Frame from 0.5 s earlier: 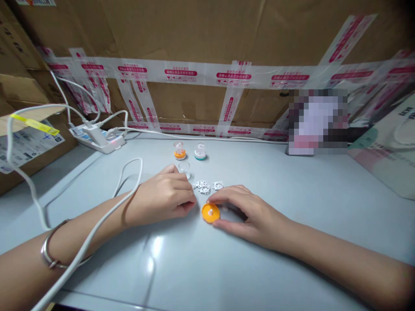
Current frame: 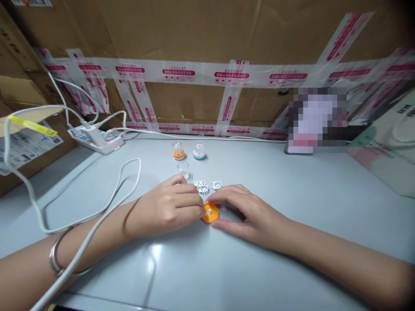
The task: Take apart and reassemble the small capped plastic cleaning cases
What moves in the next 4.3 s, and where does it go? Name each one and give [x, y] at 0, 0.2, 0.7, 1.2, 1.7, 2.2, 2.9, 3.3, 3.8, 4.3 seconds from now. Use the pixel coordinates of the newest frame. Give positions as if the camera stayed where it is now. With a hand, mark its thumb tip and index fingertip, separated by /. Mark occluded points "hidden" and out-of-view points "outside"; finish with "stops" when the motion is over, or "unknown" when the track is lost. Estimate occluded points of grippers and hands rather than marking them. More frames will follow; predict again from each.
small white plastic gear: [222, 208] [222, 208] [222, 208] [222, 208] [222, 208] [222, 208] hidden hidden hidden [208, 208]
left hand: [201, 211]/[206, 217] [201, 213]/[209, 216] [197, 222]/[207, 223] [194, 224]/[205, 225] [205, 221]/[208, 207] [205, 221]/[204, 209] [203, 219]/[203, 208] [204, 217]/[204, 208] [203, 213]/[207, 216] [203, 213]/[210, 212]
right hand: [215, 222]/[208, 206] [215, 222]/[208, 207] [215, 222]/[209, 207] [214, 221]/[209, 209] [214, 223]/[208, 201] [215, 217]/[213, 201] [213, 217]/[206, 209] [211, 216]/[209, 212] [211, 215]/[209, 212] [215, 214]/[206, 215]

